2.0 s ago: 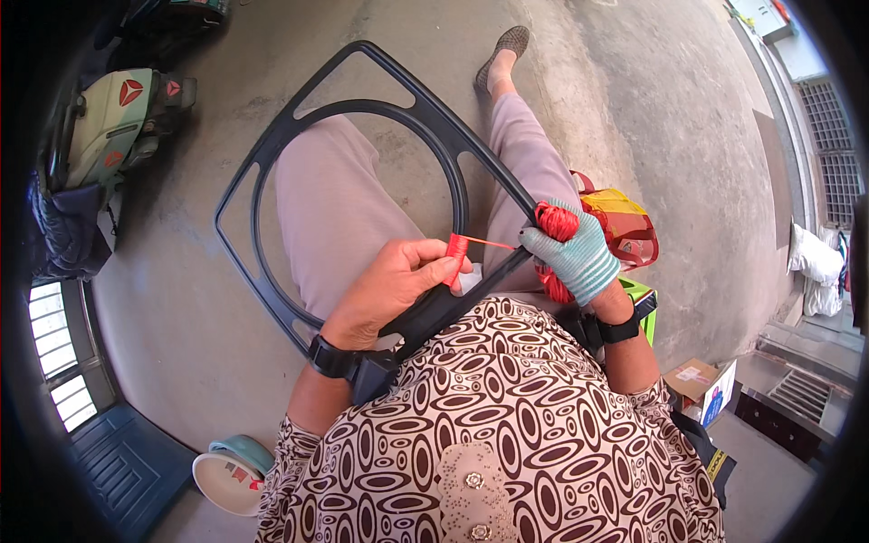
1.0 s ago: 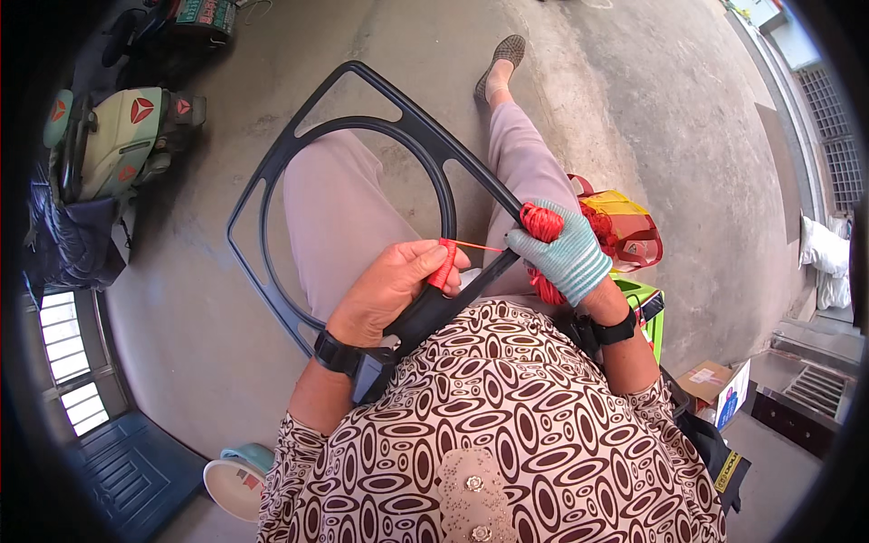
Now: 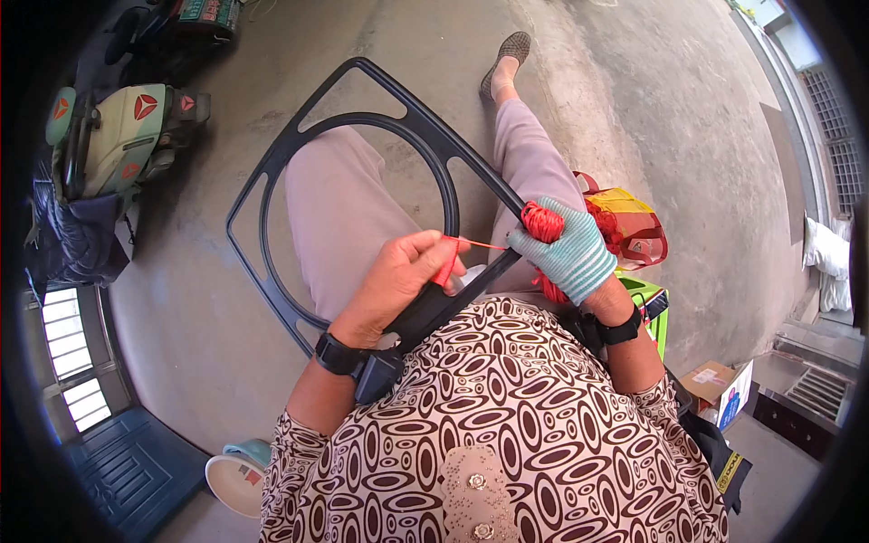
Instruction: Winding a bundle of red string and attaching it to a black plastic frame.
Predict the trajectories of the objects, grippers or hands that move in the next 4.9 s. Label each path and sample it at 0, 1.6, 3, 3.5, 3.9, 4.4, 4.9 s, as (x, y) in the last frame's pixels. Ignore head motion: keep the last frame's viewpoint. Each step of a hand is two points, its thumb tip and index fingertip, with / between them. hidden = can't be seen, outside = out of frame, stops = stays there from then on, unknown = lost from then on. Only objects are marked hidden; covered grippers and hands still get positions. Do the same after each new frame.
black plastic frame with round opening: (368, 221) (386, 211) (357, 225) (385, 211) (380, 212) (362, 221) (363, 221)
bundle of red string: (545, 242) (423, 207) (674, 239) (423, 211) (478, 242) (603, 249) (604, 225)
left hand: (455, 246)/(465, 256) (468, 253)/(483, 267) (426, 225)/(440, 234) (467, 247)/(478, 259) (456, 249)/(470, 245) (437, 233)/(449, 247) (438, 231)/(447, 246)
right hand: (511, 237)/(529, 224) (486, 171)/(473, 168) (694, 205)/(675, 199) (494, 182)/(472, 182) (485, 212)/(432, 190) (640, 219)/(599, 209) (616, 185)/(604, 180)

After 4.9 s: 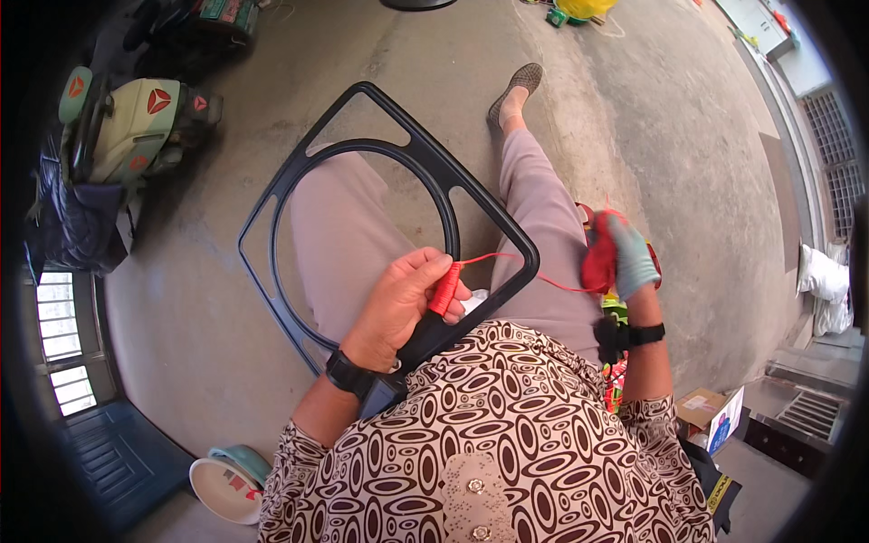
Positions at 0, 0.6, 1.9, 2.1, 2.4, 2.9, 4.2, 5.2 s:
black plastic frame with round opening: (372, 240) (388, 235) (379, 236) (392, 234) (385, 236) (380, 237) (392, 233) (378, 243)
bundle of red string: (600, 255) (470, 278) (573, 242) (457, 204) (470, 276) (484, 267) (451, 253) (589, 252)
left hand: (443, 255)/(450, 269) (445, 279)/(458, 265) (447, 256)/(453, 270) (457, 265)/(464, 280) (448, 269)/(459, 258) (446, 262)/(456, 266) (456, 273)/(469, 277) (442, 249)/(454, 264)
right hand: (613, 217)/(602, 211) (487, 213)/(431, 221) (568, 212)/(572, 200) (497, 174)/(485, 168) (484, 215)/(429, 222) (489, 268)/(475, 227) (491, 201)/(446, 218) (620, 225)/(591, 216)

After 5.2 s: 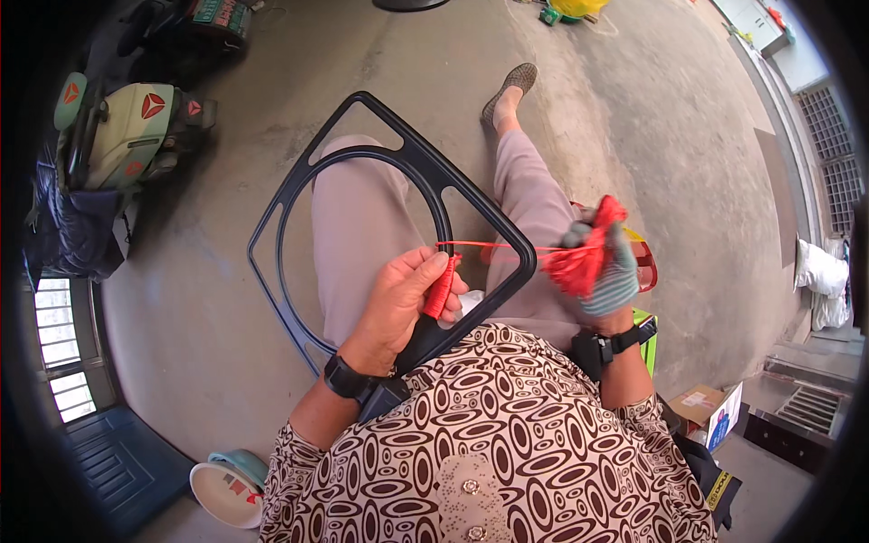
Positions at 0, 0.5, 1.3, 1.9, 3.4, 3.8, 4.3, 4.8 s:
bundle of red string: (585, 252) (545, 221) (488, 244) (576, 264) (500, 245) (499, 274) (625, 260) (606, 240)
left hand: (438, 252)/(450, 267) (438, 254)/(446, 269) (459, 267)/(468, 280) (447, 254)/(454, 266) (459, 271)/(472, 279) (456, 266)/(464, 275) (431, 256)/(442, 268) (432, 252)/(442, 265)
right hand: (617, 225)/(587, 216) (539, 206)/(553, 189) (481, 255)/(473, 237) (568, 253)/(566, 235) (494, 203)/(439, 204) (499, 277)/(498, 258) (654, 244)/(636, 238) (619, 202)/(607, 205)

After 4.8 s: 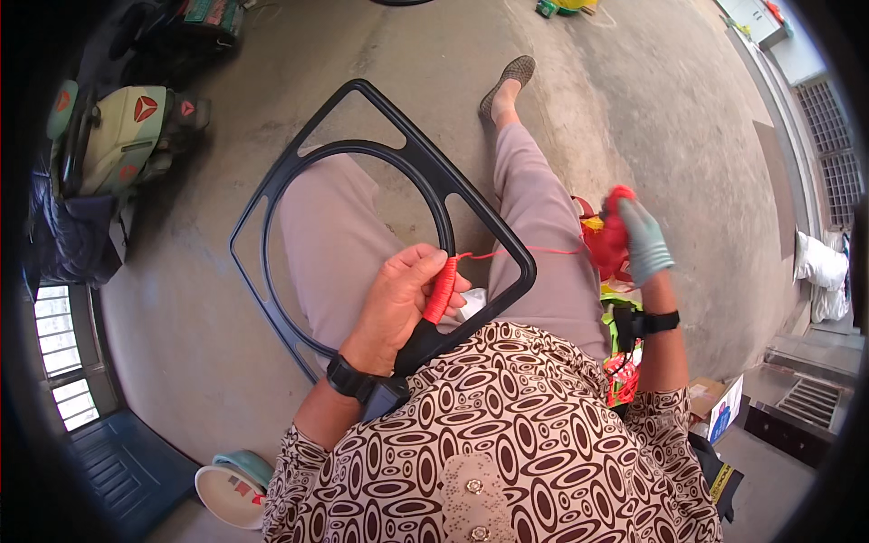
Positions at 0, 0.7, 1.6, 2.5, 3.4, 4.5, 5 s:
black plastic frame with round opening: (365, 242) (386, 236) (375, 239) (388, 236) (374, 240) (392, 236) (378, 240)
bundle of red string: (610, 236) (491, 282) (645, 278) (506, 266) (639, 275) (430, 209) (494, 269)
left hand: (435, 251)/(446, 264) (462, 271)/(472, 268) (448, 253)/(458, 266) (467, 269)/(473, 276) (447, 250)/(460, 263) (464, 261)/(480, 276) (454, 257)/(460, 270)
right hand: (623, 198)/(610, 201) (491, 215)/(450, 212) (646, 246)/(637, 252) (505, 192)/(450, 204) (650, 246)/(634, 247) (472, 172)/(462, 169) (484, 261)/(473, 239)

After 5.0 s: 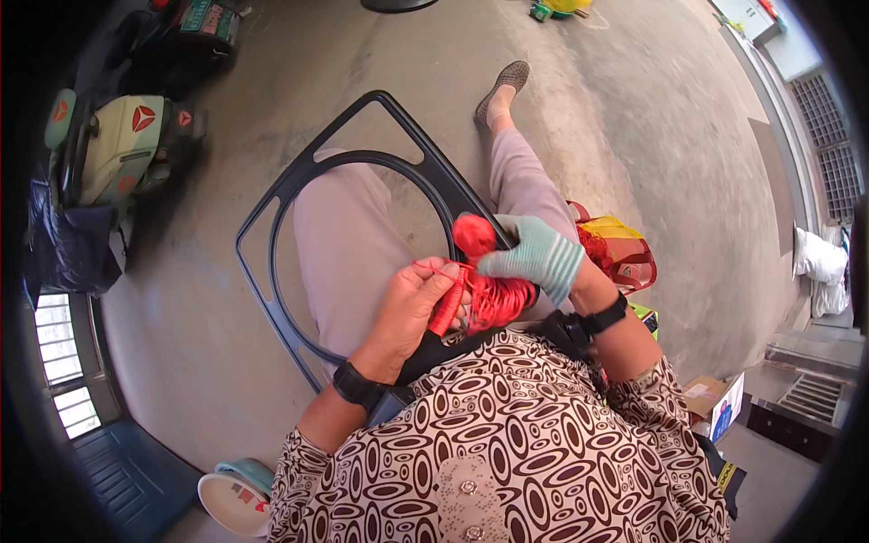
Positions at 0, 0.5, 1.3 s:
bundle of red string: (489, 276) (592, 289) (413, 249)
left hand: (449, 265)/(455, 278) (442, 261)/(453, 273) (461, 272)/(479, 278)
right hand: (479, 268)/(468, 247) (605, 246)/(582, 242) (476, 201)/(446, 207)

